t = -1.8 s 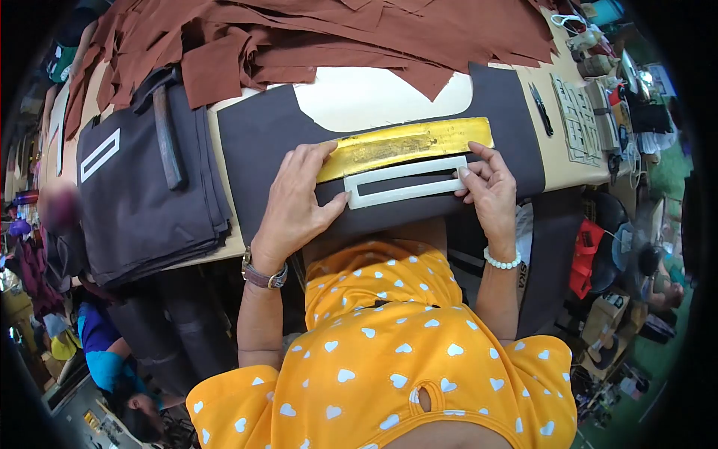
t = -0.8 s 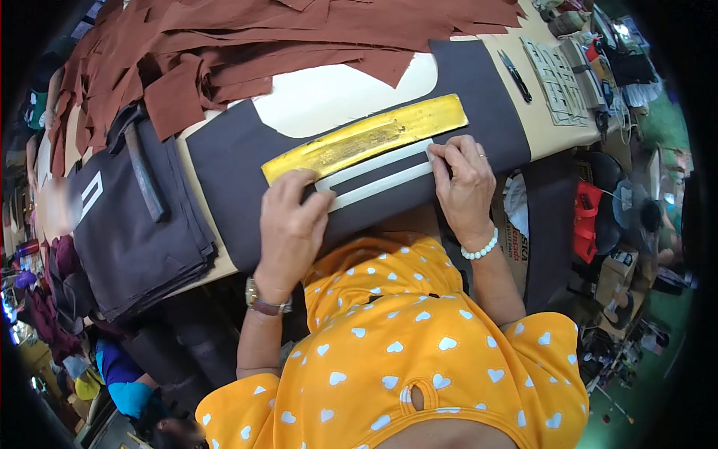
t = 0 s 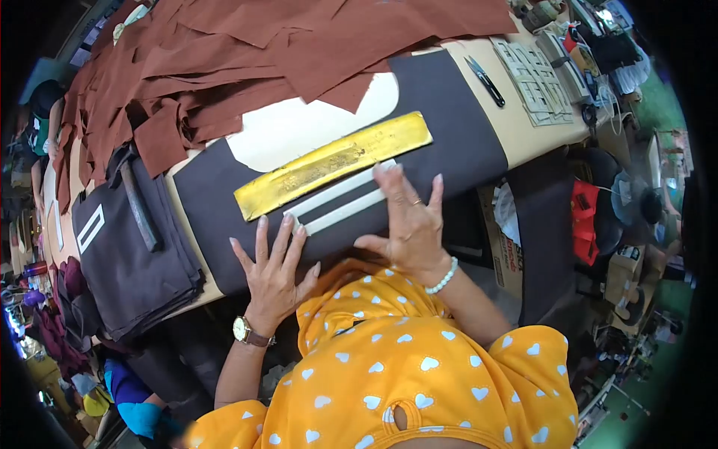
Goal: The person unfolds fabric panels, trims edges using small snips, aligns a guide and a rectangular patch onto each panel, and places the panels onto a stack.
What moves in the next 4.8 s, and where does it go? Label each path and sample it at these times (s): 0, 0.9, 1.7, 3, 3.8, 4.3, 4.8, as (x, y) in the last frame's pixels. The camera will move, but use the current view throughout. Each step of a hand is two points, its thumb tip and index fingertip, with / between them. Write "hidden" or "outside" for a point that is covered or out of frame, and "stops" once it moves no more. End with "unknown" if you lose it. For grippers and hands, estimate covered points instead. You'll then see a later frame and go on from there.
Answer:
yellow guide strip: (333, 164) (385, 129) (368, 141) (507, 73) stops
white rectangular frame patch: (342, 199) (342, 199) (342, 199) (329, 234) (92, 237) stops
dark fabric panel: (342, 230) (342, 230) (352, 224) (324, 214) (132, 257) (142, 245) (152, 246)
left hand: (312, 264)/(300, 229) (233, 222)/(200, 207) (235, 225)/(210, 215) (213, 261)/(187, 245) (69, 261)/(50, 262) (95, 219)/(78, 220) (110, 198)/(94, 196)
right hand: (352, 247)/(390, 167) (436, 103)/(443, 74) (409, 165)/(424, 128) (455, 122)/(464, 121) (129, 163)/(113, 134) (131, 144)/(132, 114) (145, 187)/(142, 175)

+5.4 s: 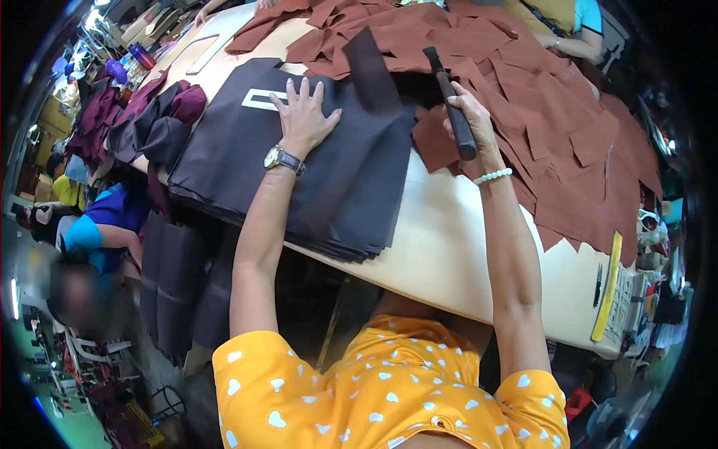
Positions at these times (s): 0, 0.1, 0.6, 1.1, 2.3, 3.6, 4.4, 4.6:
dark fabric panel: (320, 174) (314, 185) (280, 153) (290, 155) stops
hammer: (450, 101) (448, 98) (379, 173) (394, 102) (406, 147) stops
left hand: (339, 110)/(321, 84) (358, 115)/(344, 87) (374, 159)/(376, 131) (371, 200)/(348, 146) unknown
right hand: (448, 99)/(447, 85) (447, 95)/(445, 79) (367, 151)/(361, 131) (366, 118)/(388, 107) (544, 380)/(549, 381) (579, 408)/(578, 407) (565, 412)/(564, 416) (576, 412)/(573, 414)

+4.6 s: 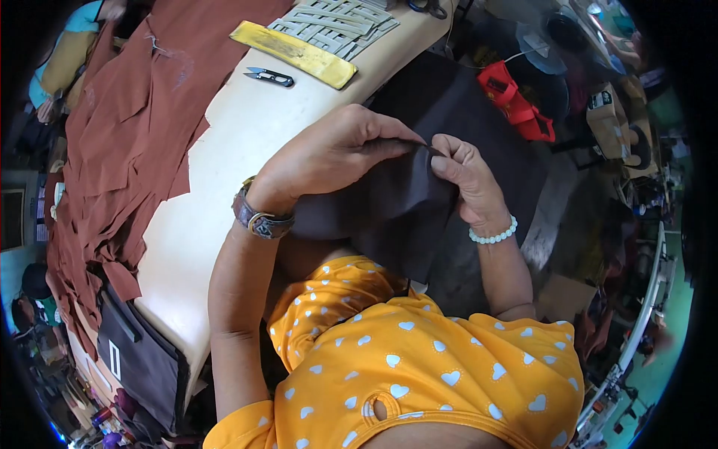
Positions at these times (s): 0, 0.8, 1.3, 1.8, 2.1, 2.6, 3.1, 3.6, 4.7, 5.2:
dark fabric panel: (376, 202) (347, 209) (341, 213) (273, 173) (251, 179) (229, 194) (227, 203) (230, 182) (140, 242) (151, 235)
dark fabric panel: hidden (409, 217) (396, 214) (437, 181) (481, 168) (476, 153) (471, 142) (454, 134) (424, 147) (424, 147)
left hand: (401, 153)/(414, 146) (374, 154)/(377, 128) (354, 140)/(359, 134) (160, 103)/(169, 85) (135, 126)/(149, 106) (149, 137)/(162, 125) (156, 161)/(165, 151) (188, 143)/(199, 140) (91, 196)/(95, 186) (84, 216)/(82, 202)
right hand: (430, 161)/(436, 165) (406, 157)/(403, 158) (403, 140)/(390, 146) (458, 122)/(457, 118) (533, 144)/(537, 155) (491, 133)/(515, 121) (492, 106)/(497, 106) (459, 75)/(473, 63) (152, 213)/(146, 176) (174, 149)/(177, 144)

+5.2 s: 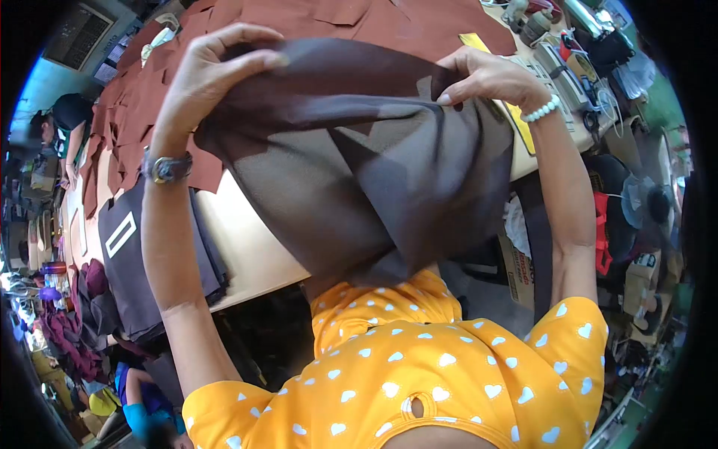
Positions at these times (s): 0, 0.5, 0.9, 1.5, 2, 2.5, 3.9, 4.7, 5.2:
dark fabric panel: (359, 152) (240, 12) (329, 78) (341, 158) (288, 183) (322, 173) stops

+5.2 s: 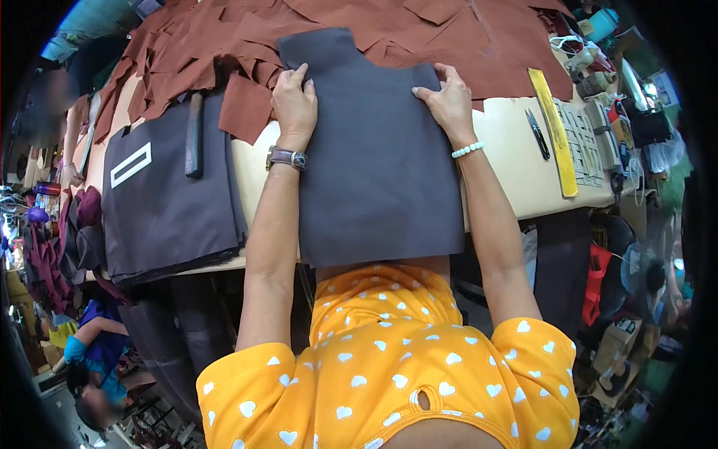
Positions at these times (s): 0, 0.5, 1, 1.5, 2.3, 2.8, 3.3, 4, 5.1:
dark fabric panel: (377, 159) (378, 167) (378, 167) (389, 177) (386, 163) (386, 169) (382, 202) (385, 203) (388, 204)
small black snips: (537, 135) (537, 135) (537, 135) (537, 135) (532, 126) (528, 120) (470, 162) stops
left hand: (311, 80)/(305, 65) (318, 82)/(313, 77) (314, 82)/(311, 81) (415, 84)/(423, 72) (426, 81)/(414, 67) (430, 85)/(418, 75) (457, 148)/(455, 148) (455, 155)/(456, 153) (453, 157)/(455, 153)
right hand: (417, 90)/(437, 69) (381, 88)/(384, 58) (401, 96)/(417, 67) (421, 98)/(437, 68) (509, 148)/(528, 117) (528, 124)/(528, 118) (477, 163)/(466, 144) (473, 164)/(476, 136) (473, 163)/(479, 136)

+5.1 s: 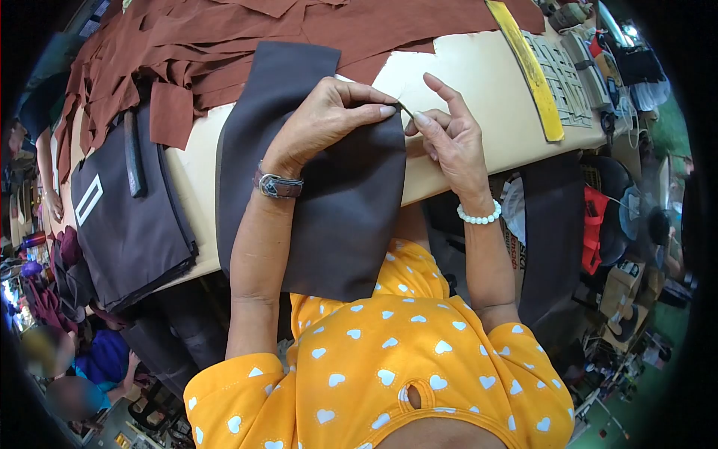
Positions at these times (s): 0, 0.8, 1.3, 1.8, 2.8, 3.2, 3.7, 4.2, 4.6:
yellow guide strip: (531, 67) (531, 67) (531, 67) (531, 67) (531, 67) (531, 67) (531, 67) (530, 65) (554, 62)
dark fabric panel: (325, 182) (337, 154) (344, 134) (354, 135) (347, 189) (349, 183) (343, 176) stops
small black snips: (412, 117) (519, 90) stops
left hand: (391, 113)/(396, 107) (267, 140)/(240, 128) (257, 176)/(243, 168) (281, 170)/(250, 149) (217, 231)/(200, 199) (228, 238)/(206, 204) (317, 225)/(280, 197) (308, 204)/(265, 169) (308, 201)/(255, 170)
right hand: (419, 116)/(425, 81) (406, 104)/(428, 58) (282, 171)/(285, 131) (274, 159)/(280, 125) (510, 111)/(517, 84) (521, 120)/(526, 97) (437, 163)/(438, 121) (541, 118)/(564, 123) (619, 125)/(631, 124)

